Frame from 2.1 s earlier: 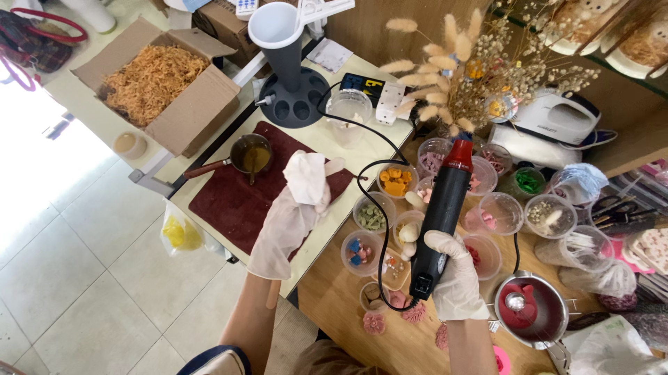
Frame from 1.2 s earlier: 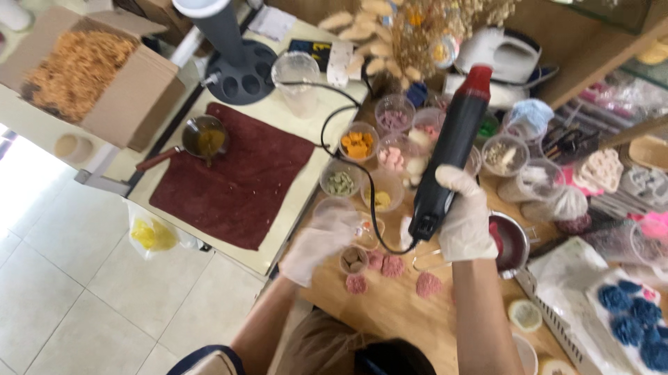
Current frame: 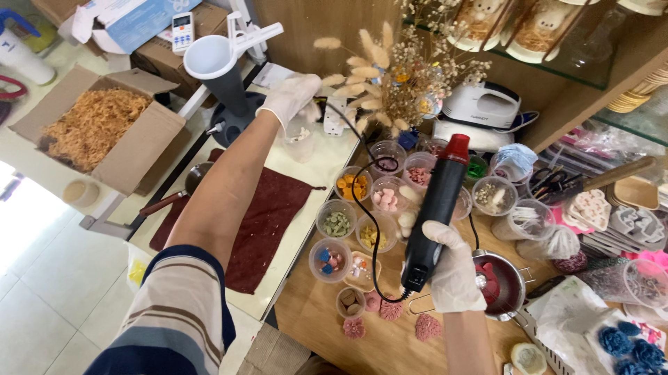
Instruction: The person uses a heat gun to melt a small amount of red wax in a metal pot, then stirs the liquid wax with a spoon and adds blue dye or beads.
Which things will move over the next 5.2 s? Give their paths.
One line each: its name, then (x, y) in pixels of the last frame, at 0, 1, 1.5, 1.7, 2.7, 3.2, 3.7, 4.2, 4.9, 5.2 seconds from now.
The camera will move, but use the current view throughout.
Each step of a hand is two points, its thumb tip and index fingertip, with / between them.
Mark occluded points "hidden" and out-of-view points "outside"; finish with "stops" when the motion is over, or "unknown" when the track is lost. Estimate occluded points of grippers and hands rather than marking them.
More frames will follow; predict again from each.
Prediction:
black and red heat gun: (436, 211) (468, 212) (455, 207) (452, 207) (442, 231) (492, 286) (475, 279) (435, 281) (440, 285) (434, 282)
clear plastic cup with stirring stick: (299, 133) (262, 147) (265, 154) stops
small metal spoon: (481, 281) (481, 281) (481, 281) (481, 281) (481, 281) (481, 281) (481, 281) (481, 281) (481, 281) (492, 296)
left hand: (318, 84)/(317, 99) (276, 162)/(279, 147) (334, 159)/(326, 150) (342, 135)/(337, 130) (412, 266)/(397, 229) (436, 321)/(452, 266) (425, 368)/(416, 322) (418, 276)/(425, 261) (448, 292)/(443, 265) (442, 289)/(436, 261)
right hand: (427, 228)/(413, 205) (460, 226)/(445, 203) (447, 220)/(432, 192) (444, 218)/(432, 194) (439, 236)/(427, 228) (500, 286)/(489, 264) (501, 282)/(476, 267) (465, 323)/(451, 331) (517, 314)/(526, 319) (508, 326)/(510, 314)

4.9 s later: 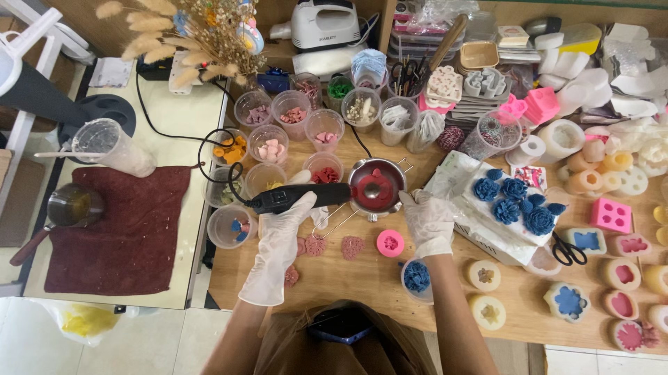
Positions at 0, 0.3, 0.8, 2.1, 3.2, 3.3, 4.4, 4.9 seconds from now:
black and red heat gun: (305, 196) (299, 195) (308, 186) (316, 189) stops
small metal spoon: (373, 191) (378, 190) (383, 176) (376, 181) (381, 177) (377, 179) (379, 187) (383, 181)
left hand: (310, 198)/(304, 177) (304, 198)/(297, 177) (321, 188)/(317, 173) (329, 188)/(318, 173) (331, 190)/(321, 177) stops
right hand: (402, 196)/(412, 197) (392, 208)/(392, 197) (396, 192)/(399, 186) (390, 196)/(390, 184) (399, 193)/(401, 185) (397, 194)/(398, 181) (396, 196)/(391, 184) (402, 202)/(387, 186)

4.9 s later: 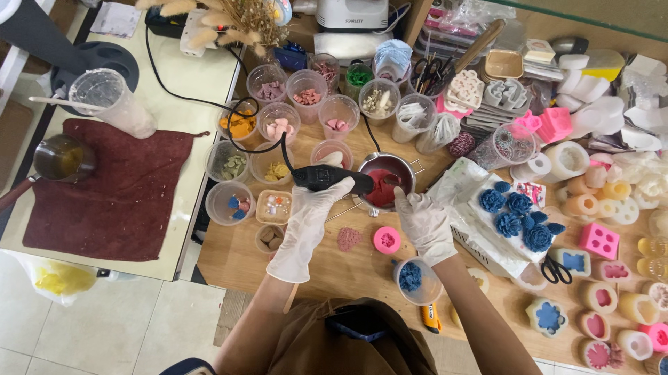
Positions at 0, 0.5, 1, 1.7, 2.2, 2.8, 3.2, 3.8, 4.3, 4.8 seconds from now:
left hand: (349, 183)/(341, 169) (351, 184)/(340, 167) (352, 184)/(341, 165) (348, 181)/(338, 161) (343, 181)/(335, 165) (344, 183)/(336, 168) (344, 183)/(335, 164) (343, 183)/(334, 166) (341, 183)/(334, 158) (342, 182)/(334, 157)
right hand: (409, 206)/(398, 187) (404, 203)/(403, 190) (405, 198)/(407, 189) (397, 208)/(392, 193) (407, 201)/(402, 188) (404, 186)/(402, 179) (394, 186)/(394, 173) (401, 195)/(399, 187) (395, 197)/(404, 194) (392, 188)/(400, 194)

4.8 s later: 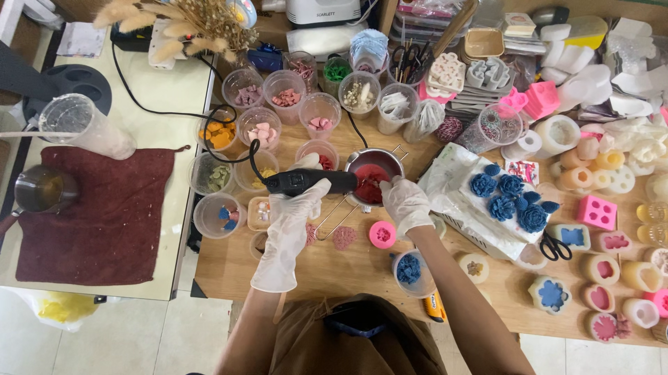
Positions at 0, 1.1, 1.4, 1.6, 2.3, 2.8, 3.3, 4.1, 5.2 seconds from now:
black and red heat gun: (310, 182) (312, 181) (316, 181) (317, 182) (321, 187) (321, 195) (317, 191) (321, 187) (322, 182)
left hand: (325, 185)/(315, 160) (326, 184)/(315, 161) (331, 185)/(319, 164) (333, 186)/(321, 164) (342, 194)/(330, 169) (341, 201)/(328, 174) (337, 197)/(326, 177) (341, 190)/(327, 168) (342, 189)/(327, 164)
right hand: (382, 181)/(391, 186) (384, 191)/(398, 197) (386, 198)/(386, 189) (380, 189)/(389, 199) (381, 183)/(385, 195) (381, 184)/(385, 194) (383, 185)/(389, 191) (394, 177)/(398, 185) (393, 177)/(398, 184)

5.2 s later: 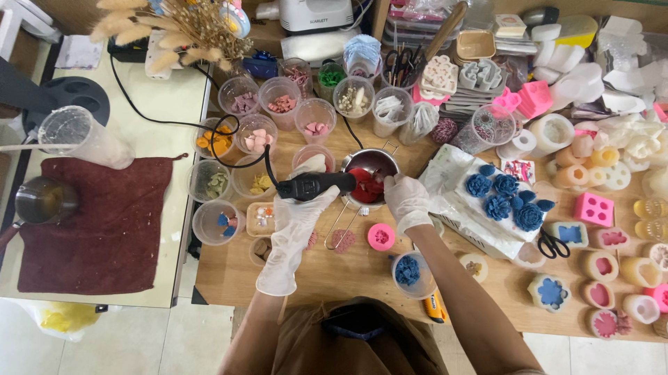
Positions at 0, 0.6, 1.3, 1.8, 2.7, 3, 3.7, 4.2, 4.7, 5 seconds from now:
small metal spoon: (377, 178) (378, 180) (378, 175) (371, 181) (368, 179) (362, 181) (372, 173) (375, 169) (379, 174) (379, 179)
right hand: (388, 178)/(394, 186) (388, 178)/(393, 186) (388, 178)/(394, 186) (375, 180)/(380, 188) (375, 177)/(381, 184) (369, 181)/(375, 188) (374, 175)/(387, 180) (386, 167)/(401, 167) (393, 174)/(403, 174) (392, 179)/(402, 182)

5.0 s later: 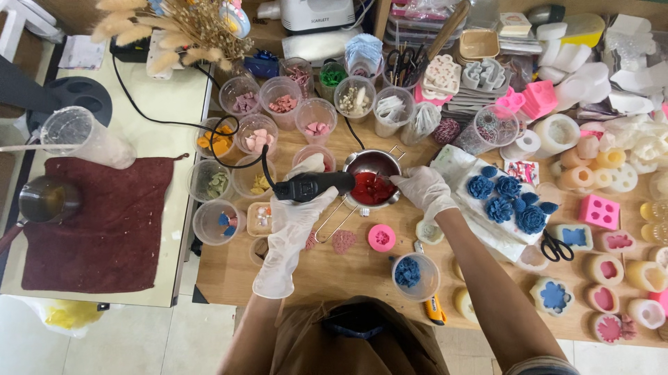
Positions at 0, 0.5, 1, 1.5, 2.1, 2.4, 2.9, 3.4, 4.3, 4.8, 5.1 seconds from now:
small metal spoon: (380, 179) (380, 180) (377, 178) (376, 175) (374, 172) (373, 171) (372, 171) (374, 172) (366, 183) stops
right hand: (392, 179)/(402, 181) (393, 182)/(402, 185) (387, 181)/(399, 184) (386, 176)/(396, 180) (384, 171)/(394, 172) (384, 170)/(394, 176) (384, 171)/(396, 177) (383, 174)/(394, 178) (376, 183)/(383, 187) (371, 180)/(381, 186) (369, 184)/(379, 189)

